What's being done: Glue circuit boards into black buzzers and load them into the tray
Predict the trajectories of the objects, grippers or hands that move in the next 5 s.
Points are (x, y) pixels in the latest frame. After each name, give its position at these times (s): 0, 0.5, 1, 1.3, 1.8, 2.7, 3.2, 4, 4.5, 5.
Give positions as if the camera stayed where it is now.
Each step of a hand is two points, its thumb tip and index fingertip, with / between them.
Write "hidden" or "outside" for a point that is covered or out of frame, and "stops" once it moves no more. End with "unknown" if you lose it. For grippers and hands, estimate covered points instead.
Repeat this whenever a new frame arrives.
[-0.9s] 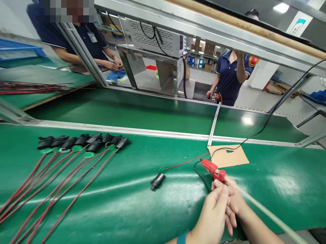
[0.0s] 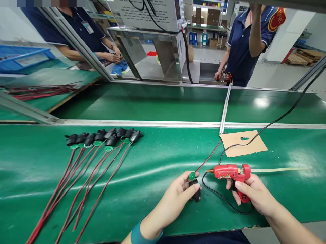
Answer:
red hot glue gun with glue stick: (232, 174) (223, 183) (232, 178) (276, 162) (281, 159) (275, 160) stops
black buzzer with green circuit board and red wire: (195, 190) (194, 197) (196, 196) (188, 185) (182, 181) (198, 203) stops
left hand: (200, 184)/(199, 176) (196, 179)/(203, 189) (197, 177)/(204, 182) (186, 174)/(191, 169) (181, 171)/(183, 167) (196, 188)/(203, 187) (198, 188)/(205, 188) (199, 189)/(207, 189) (196, 188)/(204, 190) (199, 188)/(206, 195)
right hand: (234, 182)/(228, 187) (226, 193)/(221, 194) (236, 186)/(230, 189) (275, 163)/(266, 164) (277, 159)/(271, 162) (201, 190)/(200, 190) (202, 189)/(201, 190) (198, 185)/(199, 192) (202, 187)/(195, 187) (200, 191)/(202, 194)

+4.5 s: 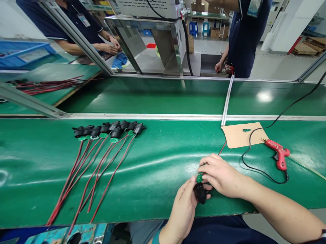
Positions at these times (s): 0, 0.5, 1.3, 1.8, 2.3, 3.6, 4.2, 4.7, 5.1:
red hot glue gun with glue stick: (278, 150) (278, 150) (278, 150) (278, 150) hidden (286, 149) (253, 169) (229, 175) (227, 175)
black buzzer with green circuit board and red wire: (200, 192) (202, 191) (202, 191) (185, 183) (188, 186) (189, 179) (202, 185) (202, 186) (203, 187)
left hand: (198, 176)/(207, 178) (201, 175)/(208, 182) (202, 175)/(209, 183) (183, 170)/(187, 169) (184, 172)/(189, 170) (183, 164)/(189, 166) (200, 170)/(207, 172) stops
right hand: (204, 175)/(197, 175) (202, 179)/(204, 182) (206, 170)/(205, 174) (244, 128)/(241, 125) (260, 134)/(260, 131) (285, 153)/(284, 159) (253, 184)/(244, 179) (234, 189)/(226, 182) (233, 188)/(224, 178)

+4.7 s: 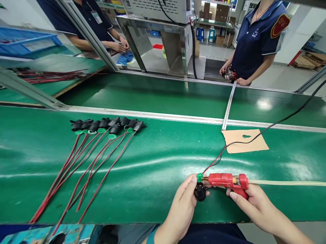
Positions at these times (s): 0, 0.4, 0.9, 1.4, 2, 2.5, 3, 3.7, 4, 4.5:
red hot glue gun with glue stick: (228, 181) (227, 181) (226, 181) (227, 181) (225, 186) (264, 172) (292, 167) (279, 161) stops
black buzzer with green circuit board and red wire: (200, 191) (201, 192) (201, 192) (201, 192) (200, 190) (199, 190) (193, 194) (170, 210) (171, 205) (174, 208)
left hand: (199, 175)/(207, 174) (199, 177)/(206, 177) (200, 175)/(208, 177) (200, 176)/(207, 178) (202, 177)/(209, 178) (198, 176)/(206, 179) (191, 179)/(200, 181) (179, 211)/(182, 198) (178, 209)/(183, 201) (173, 210)/(183, 203)
right hand: (232, 196)/(224, 188) (231, 195)/(223, 183) (231, 194)/(223, 185) (232, 194)/(222, 187) (232, 199)/(225, 195) (267, 183)/(257, 186) (296, 165)/(295, 166) (181, 198)/(184, 202) (178, 204)/(181, 206) (186, 212)/(185, 216)

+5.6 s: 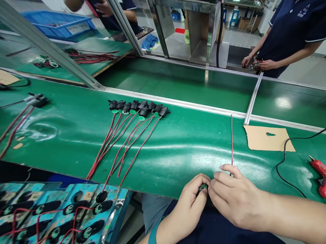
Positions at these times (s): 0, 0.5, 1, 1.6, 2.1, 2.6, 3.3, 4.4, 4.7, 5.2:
black buzzer with green circuit board and red wire: (203, 188) (201, 184) (202, 189) (203, 186) (202, 185) (184, 216) outside hidden hidden hidden
left hand: (206, 190)/(211, 193) (201, 185)/(209, 181) (201, 190)/(205, 184) (204, 186)/(209, 183) (205, 184)/(208, 179) (188, 217)/(193, 211) outside unknown
right hand: (215, 197)/(211, 199) (223, 211)/(219, 201) (213, 195)/(207, 194) (212, 192)/(211, 194) (219, 192)/(214, 190) (191, 194)/(187, 187) outside/(116, 233) unknown

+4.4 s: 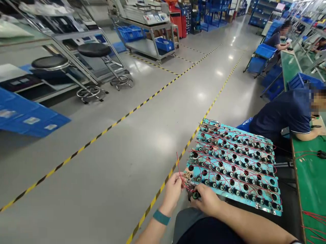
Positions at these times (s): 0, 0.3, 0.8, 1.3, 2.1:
black buzzer with green circuit board and red wire: (195, 195) (190, 179) (188, 177) (189, 186) (188, 185)
left hand: (184, 174)/(184, 175) (187, 172)/(187, 172) (191, 173)/(191, 175) (186, 196)/(192, 180) (189, 184)/(191, 180)
right hand: (198, 200)/(194, 193) (190, 182)/(192, 177) (189, 182)/(190, 178) (190, 190)/(188, 184) (207, 177)/(206, 179)

